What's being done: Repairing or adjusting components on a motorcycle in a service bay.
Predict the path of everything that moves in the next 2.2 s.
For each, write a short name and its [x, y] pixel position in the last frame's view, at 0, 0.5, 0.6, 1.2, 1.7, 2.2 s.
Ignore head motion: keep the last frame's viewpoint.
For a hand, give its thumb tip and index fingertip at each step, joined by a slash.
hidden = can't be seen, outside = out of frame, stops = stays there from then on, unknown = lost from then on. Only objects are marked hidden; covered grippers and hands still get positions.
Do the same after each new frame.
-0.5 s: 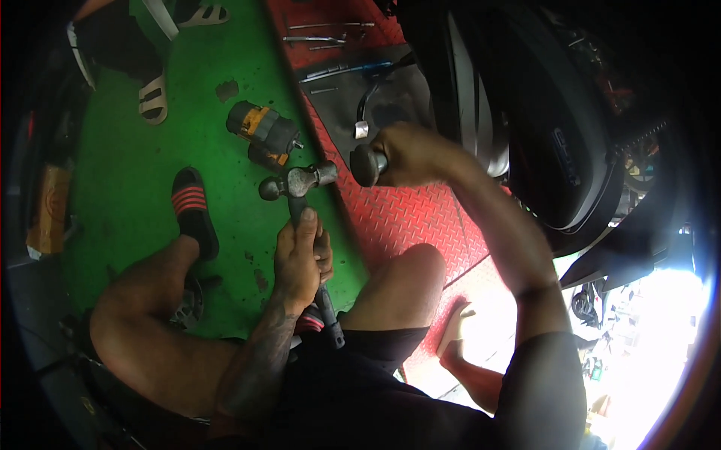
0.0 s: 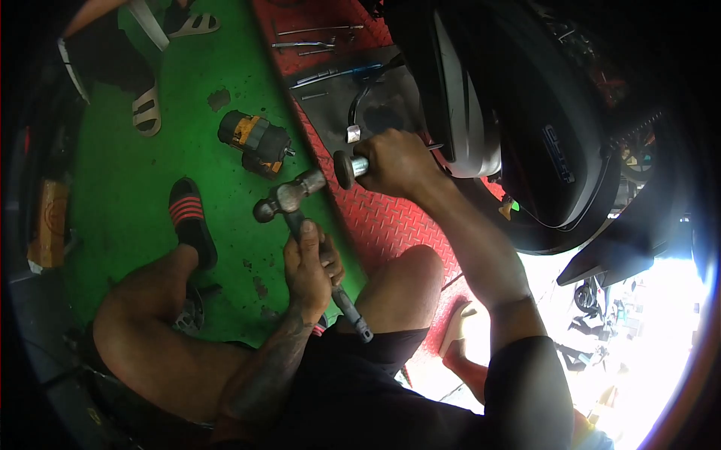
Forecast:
ball-peen hammer: [304, 238] [309, 201] [311, 199] [319, 192] [308, 191] [300, 222]
metal hand impact driver: [377, 161] [381, 173] [382, 172] [379, 164] [373, 161] [370, 190]
left hand: [304, 221]/[319, 243] [343, 193]/[326, 189] [347, 187]/[330, 183] [361, 193]/[343, 178] [344, 185]/[328, 170] [329, 212]/[321, 197]
right hand: [367, 174]/[368, 164] [368, 188]/[370, 177] [364, 180]/[371, 169] [377, 183]/[387, 156] [429, 140]/[424, 138] [434, 188]/[403, 181]

